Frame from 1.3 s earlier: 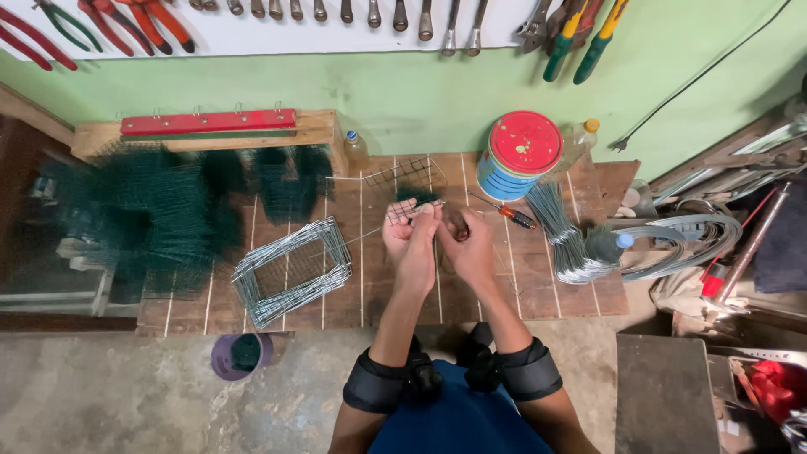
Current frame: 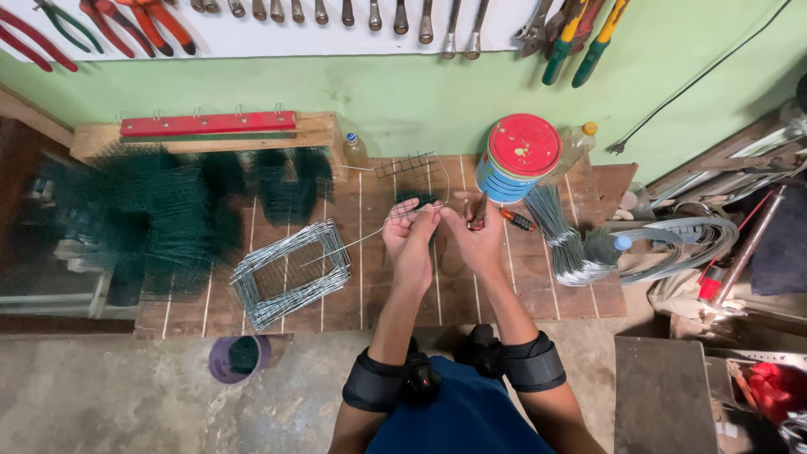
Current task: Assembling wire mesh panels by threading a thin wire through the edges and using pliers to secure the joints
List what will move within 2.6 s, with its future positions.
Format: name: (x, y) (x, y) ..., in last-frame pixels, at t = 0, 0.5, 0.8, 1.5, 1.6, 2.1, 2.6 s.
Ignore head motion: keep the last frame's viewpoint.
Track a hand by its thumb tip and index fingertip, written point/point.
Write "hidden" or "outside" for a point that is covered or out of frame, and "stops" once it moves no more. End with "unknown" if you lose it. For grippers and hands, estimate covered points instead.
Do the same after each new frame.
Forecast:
wire mesh panel with thin wire frame: (411, 189) (420, 189) (426, 190) (439, 198) (439, 198) (414, 194) (432, 206)
dark-handled pliers: (473, 219) (465, 221) (465, 219) (477, 216) (476, 216) (465, 229) (458, 233)
left hand: (427, 208)/(417, 201) (435, 212)/(425, 201) (438, 212)/(429, 203) (445, 219)/(435, 211) (445, 220)/(436, 212) (433, 206)/(424, 202) (443, 211)/(436, 209)
right hand: (446, 211)/(454, 204) (450, 216)/(461, 212) (454, 214)/(463, 207) (467, 196)/(470, 198) (468, 192)/(477, 205) (438, 240)/(467, 242) (435, 258)/(454, 253)

